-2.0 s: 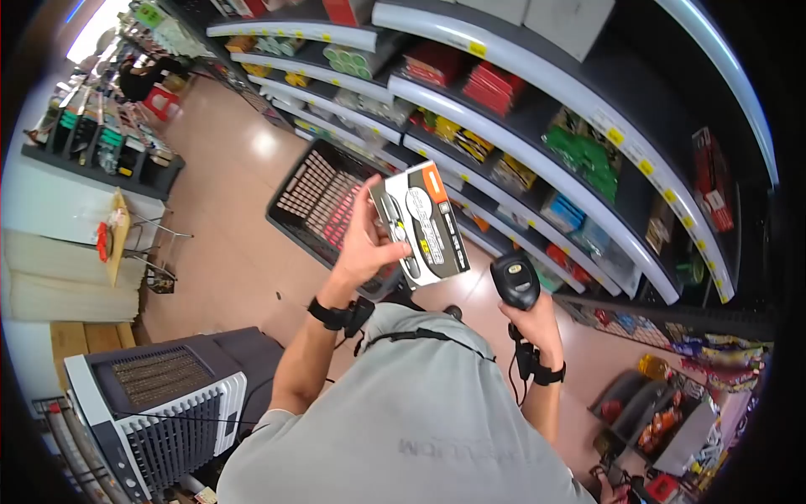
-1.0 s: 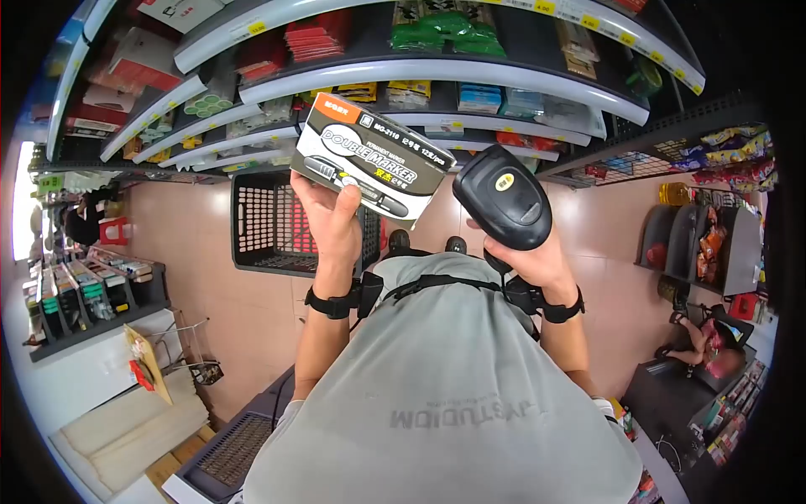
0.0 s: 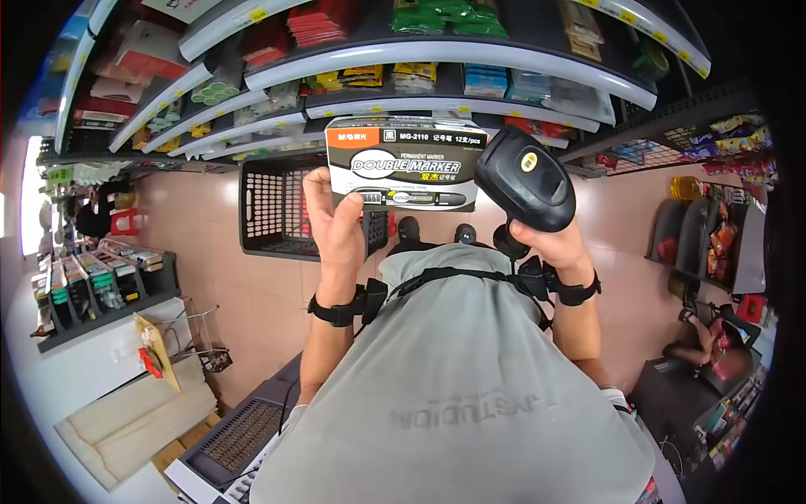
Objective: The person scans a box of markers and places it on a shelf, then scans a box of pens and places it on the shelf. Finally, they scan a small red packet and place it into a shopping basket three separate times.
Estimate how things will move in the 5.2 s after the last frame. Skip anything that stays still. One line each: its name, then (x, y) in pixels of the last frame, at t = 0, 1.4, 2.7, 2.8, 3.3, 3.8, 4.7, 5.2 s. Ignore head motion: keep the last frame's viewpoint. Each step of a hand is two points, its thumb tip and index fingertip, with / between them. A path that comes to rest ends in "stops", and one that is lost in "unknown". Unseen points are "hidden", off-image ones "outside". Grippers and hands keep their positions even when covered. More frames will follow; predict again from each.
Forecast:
black and white marker box: (403, 165) (314, 238) (298, 249) (298, 248) (283, 234) (286, 232) (289, 239) (297, 237)
black barcode scanner: (525, 180) (390, 231) (373, 235) (368, 231) (360, 215) (361, 227) (386, 260) (398, 255)
left hand: (353, 195)/(335, 173) (290, 258)/(296, 211) (273, 307)/(293, 223) (283, 309)/(288, 222) (267, 290)/(263, 212) (285, 270)/(284, 231) (259, 264)/(279, 239) (267, 261)/(285, 235)
right hand: (501, 234)/(508, 172) (385, 269)/(382, 201) (370, 284)/(358, 187) (363, 280)/(355, 182) (361, 266)/(345, 171) (362, 279)/(347, 187) (382, 292)/(374, 251) (390, 289)/(388, 240)

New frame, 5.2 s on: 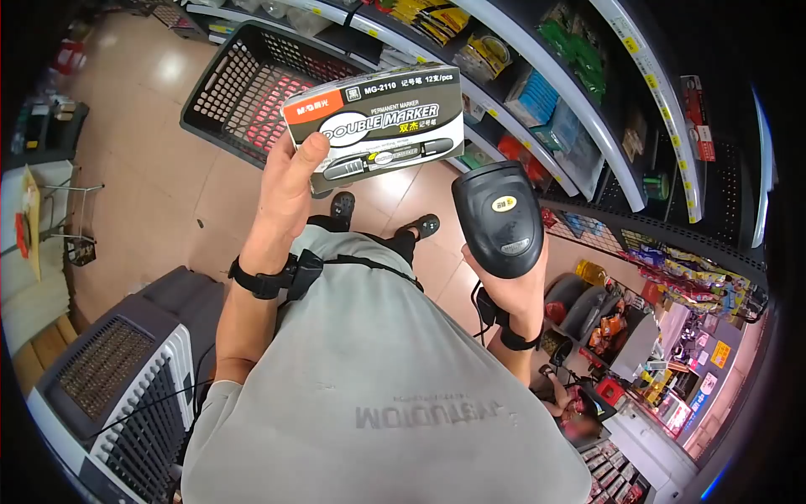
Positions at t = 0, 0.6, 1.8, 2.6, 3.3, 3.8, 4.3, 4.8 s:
black and white marker box: (375, 127) (375, 122) (410, 122) (399, 123) (685, 183) (722, 227) (720, 172) (714, 165)
black barcode scanner: (499, 219) (497, 205) (539, 175) (458, 200) (682, 271) (717, 279) (735, 217) (731, 201)
left hand: (318, 133)/(337, 115) (318, 127)/(336, 111) (322, 82)/(381, 97) (324, 106)/(351, 94) (693, 196)/(680, 152) (719, 236)/(734, 216) (718, 168)/(722, 150) (712, 143)/(710, 117)
right hand: (463, 250)/(491, 199) (460, 233)/(490, 190) (517, 212)/(504, 142) (431, 243)/(455, 179) (666, 274)/(703, 239) (710, 286)/(717, 262) (731, 218)/(732, 205) (725, 202)/(723, 190)

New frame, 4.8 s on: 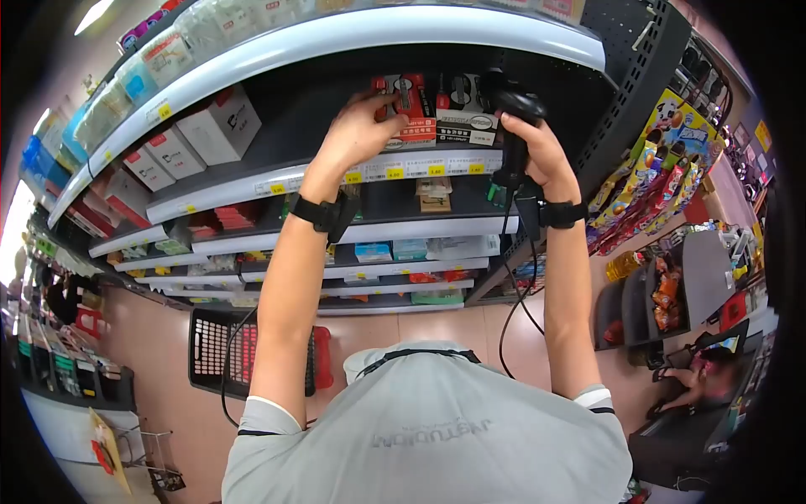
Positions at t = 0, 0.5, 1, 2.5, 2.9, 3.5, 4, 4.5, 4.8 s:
black and white marker box: (465, 108) (453, 110) (445, 111) (439, 113) stops
black barcode scanner: (514, 98) (500, 96) (495, 97) (491, 106) (523, 124) (472, 273) (335, 354) (304, 412) (291, 404)
red marker box: (407, 110) (397, 112) (387, 113) (381, 115) (380, 107) stops
left hand: (403, 120)/(391, 99) (389, 119)/(383, 99) (371, 124)/(370, 106) (360, 123)/(354, 101) (352, 157)/(341, 128) (334, 360)/(329, 347) (315, 419)/(306, 401) (297, 453)/(288, 445) (298, 453)/(292, 445)
right hand: (503, 116)/(497, 108) (491, 110)/(484, 106) (483, 117)/(475, 112) (477, 117)/(468, 108) (519, 145)/(509, 112) (463, 301)/(459, 277) (338, 383)/(335, 358) (312, 433)/(309, 419) (301, 424)/(298, 409)

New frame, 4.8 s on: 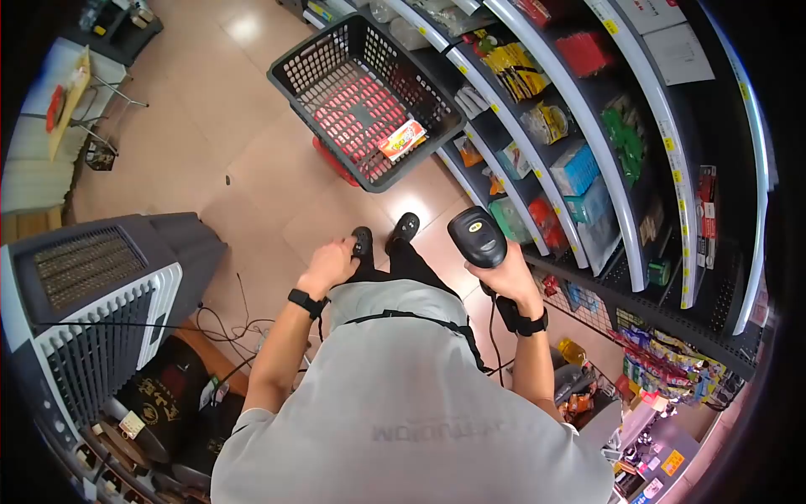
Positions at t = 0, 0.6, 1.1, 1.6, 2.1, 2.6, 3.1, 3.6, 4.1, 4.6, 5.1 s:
black barcode scanner: (477, 238) (533, 220) (544, 217) (542, 200) (540, 191) (540, 207) (549, 230) (546, 230) (538, 228) (515, 246) (520, 243)
left hand: (356, 259)/(351, 243) (352, 234)/(346, 217) (354, 224)/(344, 212) (346, 177)/(339, 173) (344, 128)/(337, 127) (367, 126)/(362, 117) (396, 123)/(393, 115) (396, 111)/(389, 106) (406, 143)/(399, 135) (404, 142)/(391, 132) (401, 150)/(397, 141)
right hand: (469, 268)/(476, 249) (523, 246)/(529, 229) (535, 239)/(540, 228) (532, 223)/(538, 217) (528, 214)/(533, 210) (526, 227)/(531, 224) (534, 247)/(540, 247) (531, 246)/(536, 244) (521, 244)/(527, 244) (498, 258)/(502, 259) (505, 258)/(511, 257)

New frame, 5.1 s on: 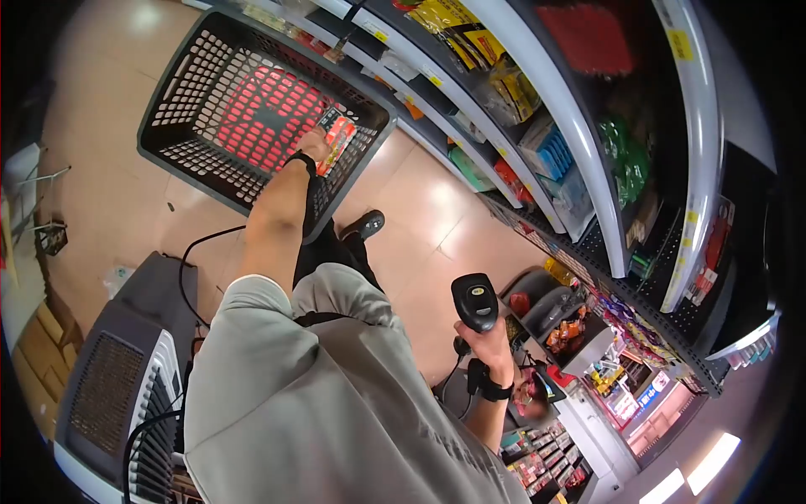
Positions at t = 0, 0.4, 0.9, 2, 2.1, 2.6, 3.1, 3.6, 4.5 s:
black barcode scanner: (475, 301) (493, 305) (513, 308) (553, 373) (554, 379) (554, 393) (573, 406) (624, 399) (650, 362)
orange and white pen box: (335, 145) (324, 147) (418, 230) (476, 355) (478, 365) (467, 349) (580, 330) (657, 349) (689, 307)
left hand: (327, 149)/(320, 137) (316, 158)/(311, 137) (405, 271)/(375, 157) (514, 322)/(547, 327) (515, 337)/(557, 325) (512, 319)/(534, 289) (609, 322)/(612, 306) (664, 353)/(679, 326) (674, 317)/(688, 310)
right hand: (457, 326)/(465, 318) (474, 331)/(482, 321) (494, 333)/(503, 319) (509, 397)/(558, 371) (507, 401)/(564, 382) (532, 416)/(561, 385) (552, 418)/(583, 395) (616, 411)/(641, 372) (638, 368)/(666, 348)

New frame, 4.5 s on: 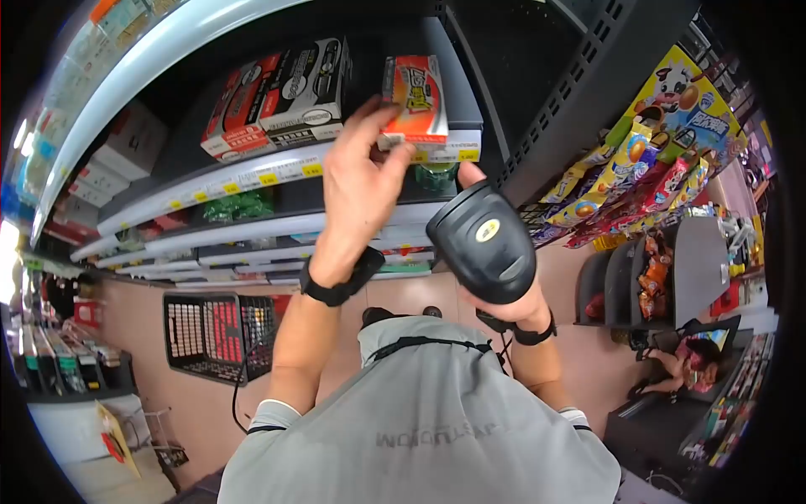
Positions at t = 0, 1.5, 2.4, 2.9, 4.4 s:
black barcode scanner: (484, 242) (438, 338) (239, 423) (210, 358) (259, 340)
white and yellow pen box: hidden hidden (240, 337) (240, 337) (263, 323)
left hand: (405, 149)/(396, 110) (334, 301)/(329, 291) (279, 427)/(265, 416) (248, 394)/(238, 387) (261, 335)/(255, 334)
right hand: (453, 288)/(475, 178) (433, 379)/(408, 315) (258, 445)/(231, 417) (226, 378)/(205, 359) (256, 366)/(260, 350)

